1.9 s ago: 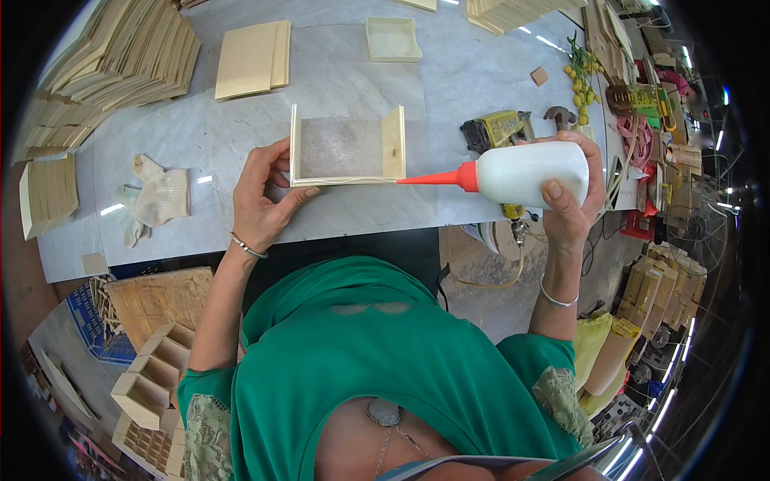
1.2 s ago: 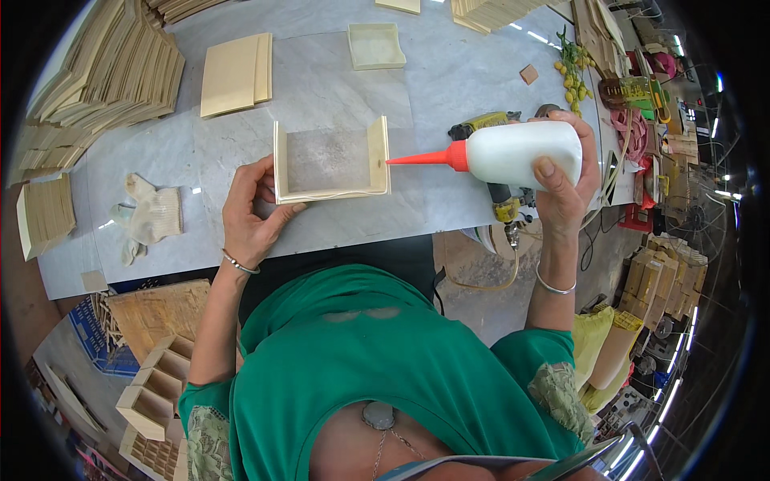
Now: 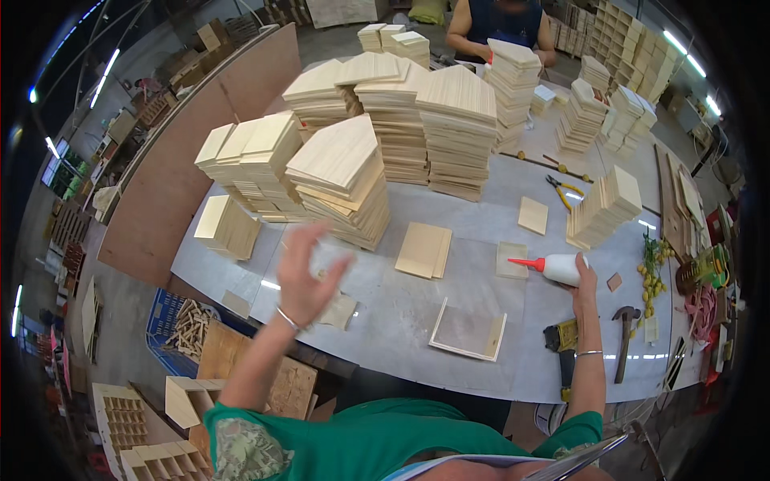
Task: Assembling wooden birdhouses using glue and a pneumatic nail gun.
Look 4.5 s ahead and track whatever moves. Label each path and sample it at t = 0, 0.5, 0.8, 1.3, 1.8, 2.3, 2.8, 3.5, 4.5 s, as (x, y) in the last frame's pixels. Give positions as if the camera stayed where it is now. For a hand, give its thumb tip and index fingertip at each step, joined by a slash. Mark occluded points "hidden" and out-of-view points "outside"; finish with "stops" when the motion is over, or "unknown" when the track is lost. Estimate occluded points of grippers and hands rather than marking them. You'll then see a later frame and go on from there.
pentagonal wooden panel: (336, 152) (344, 140) (306, 110) (459, 282) (473, 309) (470, 309) (469, 313) (470, 308) (474, 302)
left hand: (350, 260)/(328, 224) (358, 173)/(324, 133) (291, 130)/(303, 117) (410, 288)/(413, 274) (438, 341)/(434, 303) (433, 340)/(432, 306) (431, 338)/(431, 312) (426, 327)/(427, 316) (432, 326)/(432, 315)
right hand: (579, 253)/(571, 258) (581, 275)/(587, 270) (572, 289)/(579, 275) (488, 302)/(489, 295) (501, 324)/(506, 318) (495, 326)/(504, 320) (503, 339)/(508, 331) (496, 348)/(498, 345) (503, 345)/(505, 341)

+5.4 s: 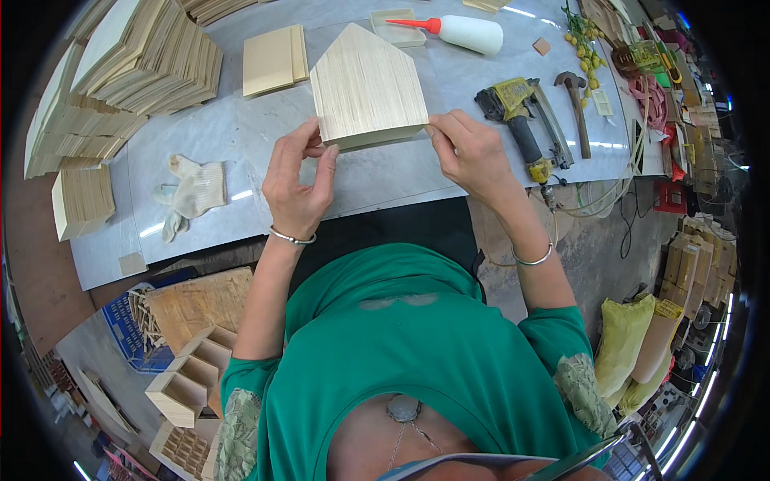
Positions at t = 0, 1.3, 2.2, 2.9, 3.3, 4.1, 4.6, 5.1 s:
three-sided wooden birdhouse frame: (377, 137) (382, 137) (376, 137) (379, 136) (373, 139) (362, 141) (331, 126) (327, 117)
pentagonal wooden panel: (368, 87) (357, 92) (364, 88) (367, 88) (365, 86) (363, 86) (358, 76) (358, 74)
yellow pneumatic nail gun: (520, 119) (520, 119) (525, 136) (510, 138) (495, 136) (466, 139) (423, 134) (415, 137)
left hand: (330, 144)/(323, 121) (311, 139)/(314, 121) (328, 139)/(325, 120) (332, 140)/(330, 121) (333, 138)/(330, 120) (340, 141)/(335, 117) (316, 154)/(333, 121) (317, 156)/(334, 120)
right hand: (433, 131)/(431, 122) (430, 138)/(432, 128) (521, 172)/(523, 170) (502, 181)/(506, 178) (491, 189)/(499, 183) (459, 193)/(464, 178) (420, 198)/(430, 177) (411, 194)/(436, 195)

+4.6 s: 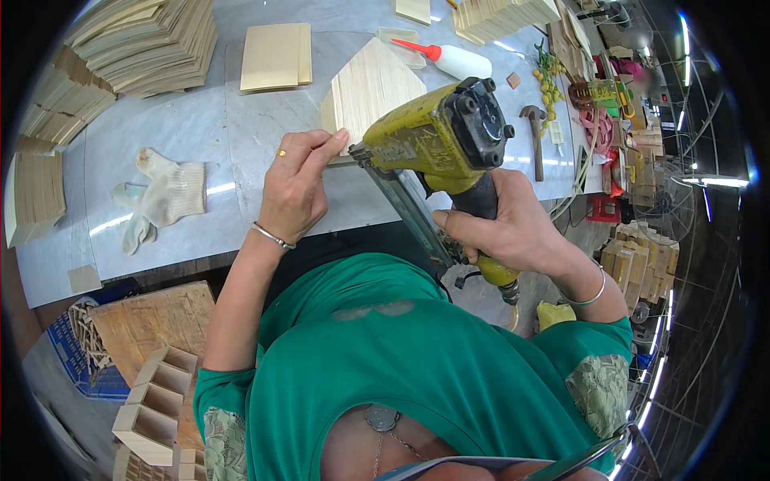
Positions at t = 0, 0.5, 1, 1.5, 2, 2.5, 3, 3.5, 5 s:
three-sided wooden birdhouse frame: (337, 138) (333, 128) (342, 132) (348, 143) (343, 143) (349, 150) (337, 129) (337, 115) (338, 122)
pentagonal wooden panel: (374, 93) (375, 90) (379, 101) stops
yellow pneumatic nail gun: (443, 162) (440, 165) (478, 146) (494, 145) (506, 146) (509, 148) (510, 148) (510, 145) (490, 102)
left hand: (314, 165)/(344, 134) (314, 167)/(346, 134) (348, 137)/(340, 105) (349, 96)/(360, 95) (352, 94)/(356, 99) (352, 110)/(360, 98) (356, 128)/(349, 97) (353, 124)/(342, 99) (355, 144)/(338, 149)
right hand: (441, 220)/(441, 200) (436, 217)/(452, 218) (473, 192)/(484, 194) (494, 187)/(503, 189) (502, 191)/(506, 184) (503, 191)/(509, 184) (504, 188)/(511, 184) (509, 196)/(513, 181) (510, 144)/(499, 115)

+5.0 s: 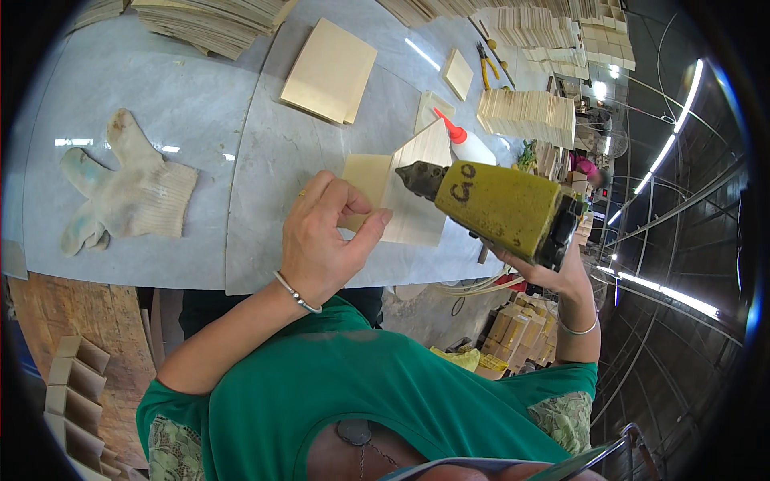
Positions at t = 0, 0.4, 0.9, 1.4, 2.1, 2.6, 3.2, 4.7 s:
three-sided wooden birdhouse frame: (366, 184) (367, 182) (366, 181) (359, 175) (365, 216) (369, 242) (382, 243) hidden
pentagonal wooden panel: (419, 186) (419, 180) (421, 176) (422, 187) (375, 169) (368, 190) (395, 191) (401, 195)
yellow pneumatic nail gun: (496, 214) (489, 229) (481, 232) (503, 230) (478, 228) (472, 238) (472, 238) (482, 236)
left hand: (374, 215)/(356, 214) (375, 214)/(355, 212) (374, 215)/(354, 215) (368, 209)/(365, 194) (343, 196)/(330, 179) (336, 173)/(340, 146) (375, 243)/(402, 221) (392, 242)/(414, 223)
right hand: (502, 262)/(503, 233) (498, 278)/(503, 250) (499, 285)/(507, 235) (488, 254)/(495, 243) (461, 224)/(477, 211) (413, 219)/(394, 207) (405, 218)/(389, 210) (485, 260)/(489, 241)

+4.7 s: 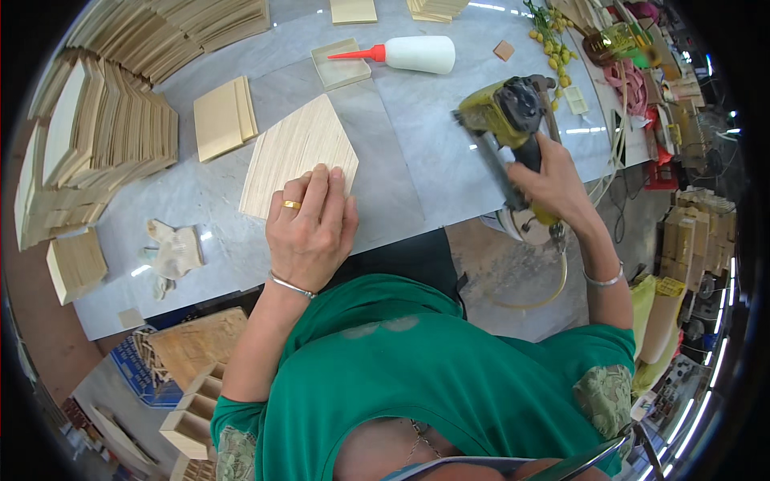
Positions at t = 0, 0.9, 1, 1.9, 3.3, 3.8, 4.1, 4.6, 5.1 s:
yellow pneumatic nail gun: (511, 132) (439, 146) (439, 150) (428, 190) (507, 188) (511, 189) (508, 190) (510, 193) (504, 185)
left hand: (342, 199)/(339, 171) (334, 201)/(337, 170) (325, 206)/(336, 173) (322, 212)/(334, 176) (476, 222)/(455, 174) (464, 222)/(446, 192) (501, 88)/(495, 79) (488, 55)/(479, 49) (494, 54)/(490, 58)
right hand: (517, 159)/(523, 132) (452, 201)/(458, 184) (452, 208)/(460, 188) (452, 237)/(457, 206) (523, 187)/(501, 183) (531, 185)/(510, 179) (526, 191)/(504, 182) (526, 194)/(506, 185) (517, 184)/(499, 180)

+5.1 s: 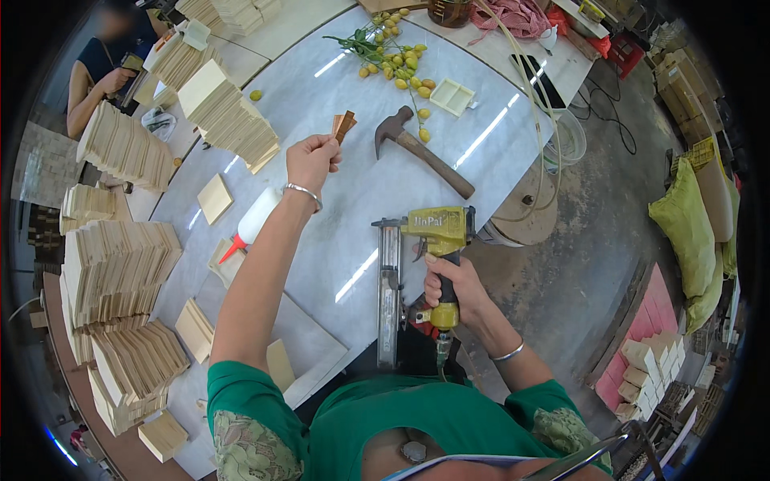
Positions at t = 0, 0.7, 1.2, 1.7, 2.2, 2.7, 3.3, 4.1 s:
copper nail strip: (344, 125) (372, 207) (403, 282) (387, 267) (393, 242) (385, 239) stops
left hand: (334, 140)/(337, 143) (366, 230)/(372, 231) (369, 294)/(375, 290) (376, 290)/(371, 285) (386, 260)/(384, 264) (381, 261)/(373, 263) (387, 248)/(388, 224) (383, 250)/(383, 231)

